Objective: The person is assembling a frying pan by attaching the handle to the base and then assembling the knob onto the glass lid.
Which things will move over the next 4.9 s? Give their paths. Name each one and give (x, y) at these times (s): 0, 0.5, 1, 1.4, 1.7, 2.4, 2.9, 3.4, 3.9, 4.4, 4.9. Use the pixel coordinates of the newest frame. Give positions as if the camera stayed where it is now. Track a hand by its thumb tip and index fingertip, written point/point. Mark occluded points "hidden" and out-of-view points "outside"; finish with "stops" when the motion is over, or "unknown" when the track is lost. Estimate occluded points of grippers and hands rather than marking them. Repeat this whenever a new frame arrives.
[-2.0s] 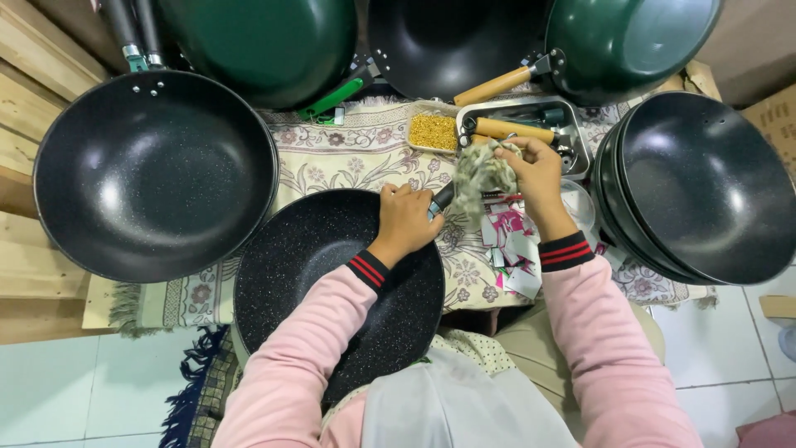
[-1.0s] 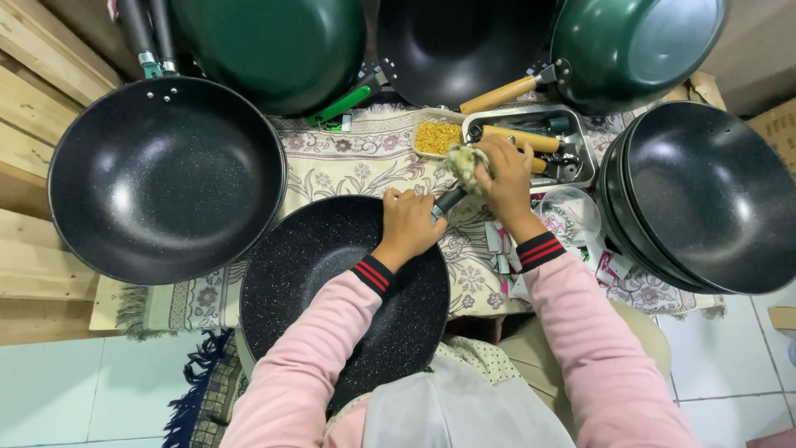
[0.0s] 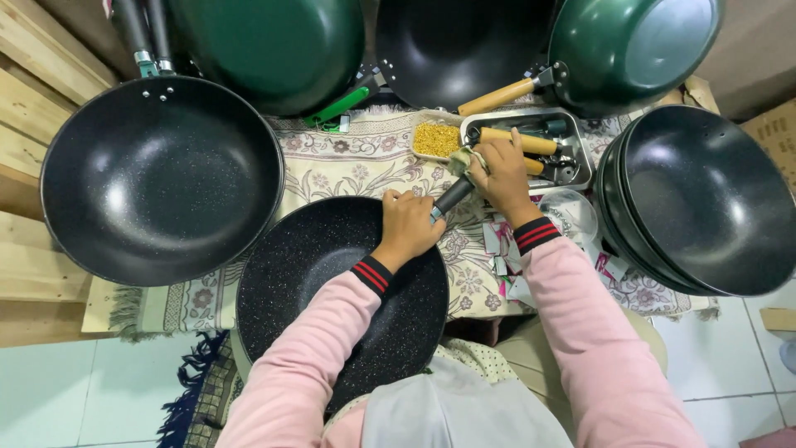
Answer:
crumpled pale green cloth rag: (464, 162) (430, 199) (477, 144) (480, 143) (463, 166) (454, 176) (422, 196) (478, 146) (428, 189) (462, 160) (472, 151)
right hand: (471, 154)/(475, 154) (429, 193)/(437, 192) (486, 135)/(491, 140) (493, 126)/(498, 141) (466, 156)/(473, 156) (462, 183)/(458, 162) (428, 209)/(420, 193) (487, 158)/(483, 143) (429, 206)/(418, 191) (466, 179)/(448, 161) (479, 164)/(469, 147)

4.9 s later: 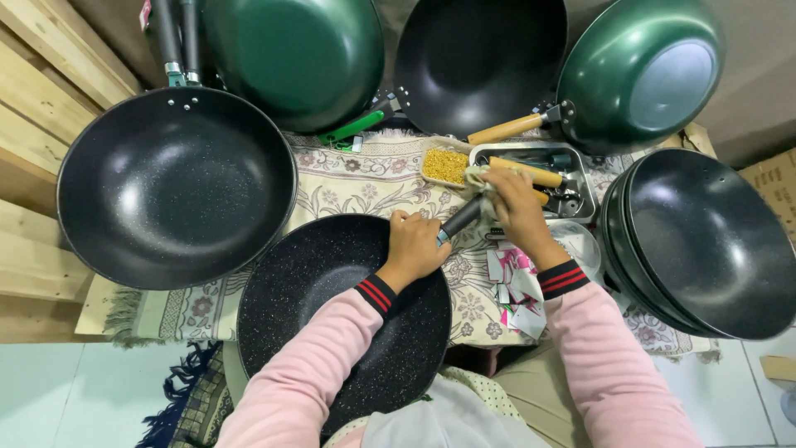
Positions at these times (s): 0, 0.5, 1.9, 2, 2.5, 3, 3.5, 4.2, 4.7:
crumpled pale green cloth rag: (483, 179) (452, 207) (507, 173) (510, 170) (518, 176) (539, 160) (490, 183) (480, 188) (451, 220)
right hand: (488, 193)/(479, 176) (447, 234)/(434, 213) (515, 177)/(519, 155) (517, 175)/(520, 157) (522, 188)/(524, 157) (545, 173)/(548, 146) (495, 191)/(497, 174) (474, 192)/(475, 193) (438, 220)/(441, 219)

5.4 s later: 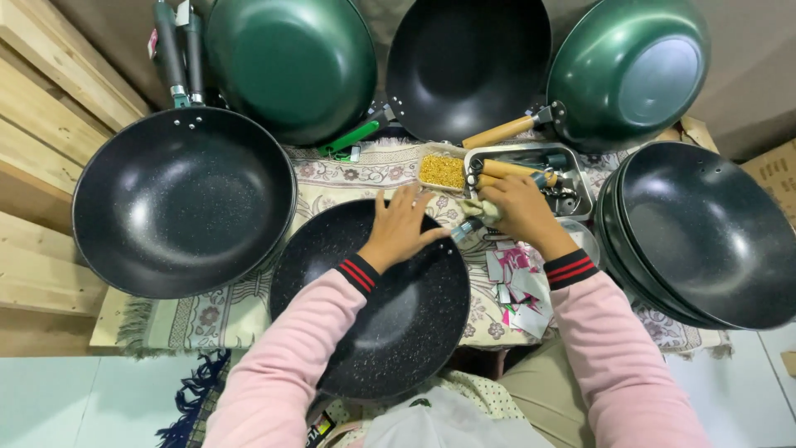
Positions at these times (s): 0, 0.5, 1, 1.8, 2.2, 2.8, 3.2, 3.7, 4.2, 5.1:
black speckled wok with green exterior and dark handle: (369, 299) (392, 262) (391, 261) (392, 255) (391, 258) (389, 259) (392, 230) stops
crumpled pale green cloth rag: (481, 209) (490, 200) (460, 210) (439, 275) (451, 225) (364, 183) (349, 204) (439, 261) (393, 179) (466, 202)
left hand: (450, 231)/(432, 194) (343, 196)/(352, 168) (337, 196)/(354, 171) (443, 297)/(446, 270) (454, 241)/(462, 227) (367, 184)/(368, 181) (342, 225)/(340, 218) (427, 273)/(430, 260) (390, 196)/(382, 184) (467, 229)/(479, 198)
right hand: (493, 224)/(484, 201) (500, 219)/(493, 187) (458, 215)/(456, 213) (520, 215)/(502, 194) (505, 214)/(497, 197) (501, 215)/(499, 195) (508, 210)/(509, 191) (510, 208)/(511, 189) stops

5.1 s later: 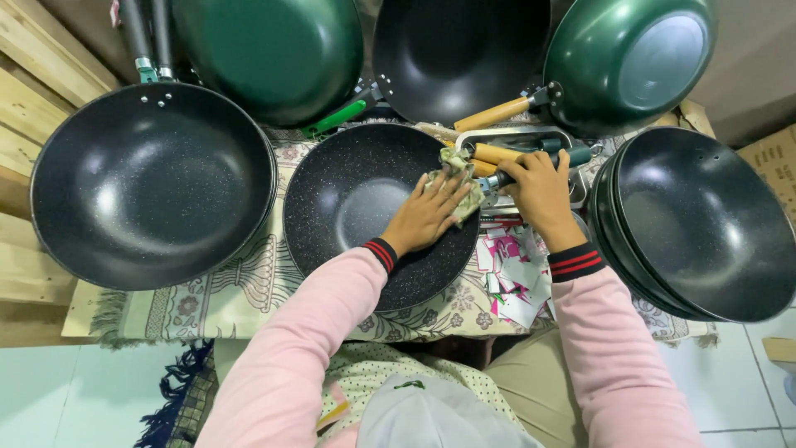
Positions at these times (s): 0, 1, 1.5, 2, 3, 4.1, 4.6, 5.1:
crumpled pale green cloth rag: (456, 187) (365, 248) (409, 262) (386, 270) (331, 227) (310, 190) (394, 225) (326, 199)
left hand: (457, 215)/(470, 183) (367, 268)/(360, 250) (395, 278)/(394, 257) (313, 229)/(296, 190) (295, 233)/(278, 186) (299, 215)/(285, 187) (289, 226)/(280, 186) (292, 227)/(282, 186)
right hand: (505, 190)/(500, 168) (501, 193)/(500, 173) (435, 236)/(413, 211) (388, 295)/(392, 278) (338, 242)/(332, 232) (311, 246)/(301, 209) (415, 241)/(401, 221) (341, 213)/(326, 199)

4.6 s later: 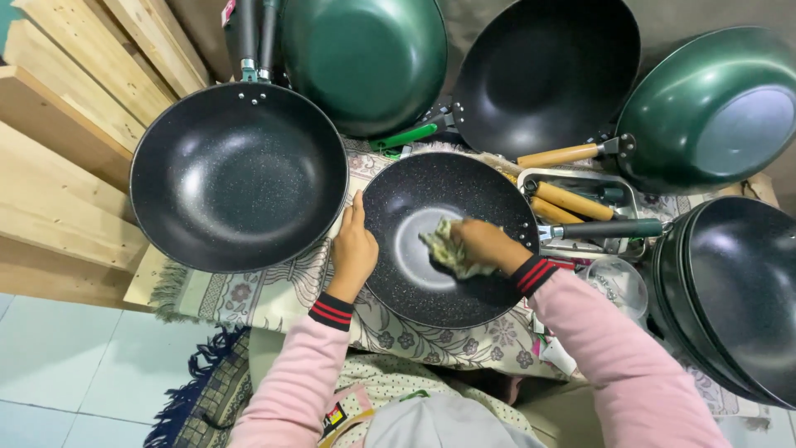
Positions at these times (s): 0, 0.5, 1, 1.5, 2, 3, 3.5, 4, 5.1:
crumpled pale green cloth rag: (451, 248) (392, 212) (460, 278) (426, 229) (436, 291) (467, 242) (473, 277) (428, 218) (577, 220)
right hand: (470, 267)/(458, 245) (404, 227)/(392, 212) (481, 283)/(467, 282) (428, 251)/(419, 225) (450, 306)/(446, 299) (481, 273)/(468, 248) (485, 301)/(477, 287) (428, 243)/(429, 219) (582, 213)/(595, 219)

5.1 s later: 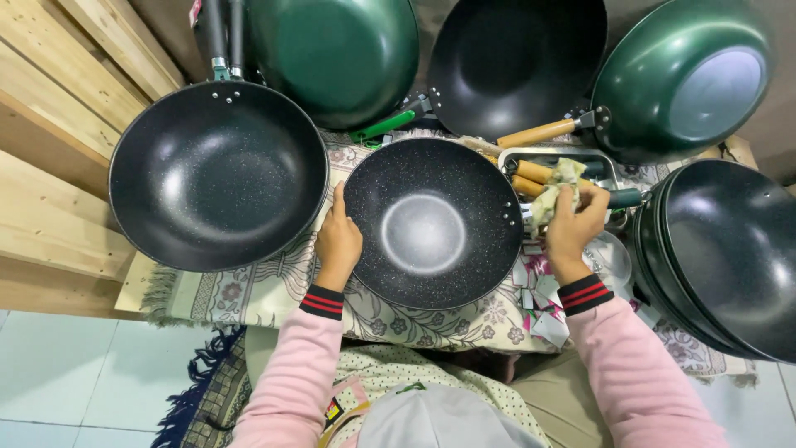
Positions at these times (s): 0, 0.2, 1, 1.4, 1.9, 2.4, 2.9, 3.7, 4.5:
black speckled wok with green exterior and dark handle: (430, 225) (431, 223) (435, 220) (458, 239) (483, 229) (481, 213) (444, 197) (467, 208) (451, 208)
crumpled pale green cloth rag: (557, 193) (565, 191) (563, 171) (574, 158) (549, 113) (538, 118) (575, 112) (508, 116) (500, 141)
left hand: (346, 222)/(339, 184) (347, 219)/(339, 183) (359, 229)/(341, 190) (414, 246)/(402, 217) (528, 246)/(513, 257) (459, 170)/(445, 206) (399, 139)/(394, 160) (438, 151)/(432, 182) (435, 155)/(431, 174)
right hand: (562, 186)/(574, 190) (572, 198)/(584, 196) (567, 192)/(599, 183) (565, 194)/(600, 177) (547, 162)/(575, 140) (601, 138)/(613, 96) (644, 101)/(647, 94) (500, 126)/(514, 130) (482, 143)/(501, 149)

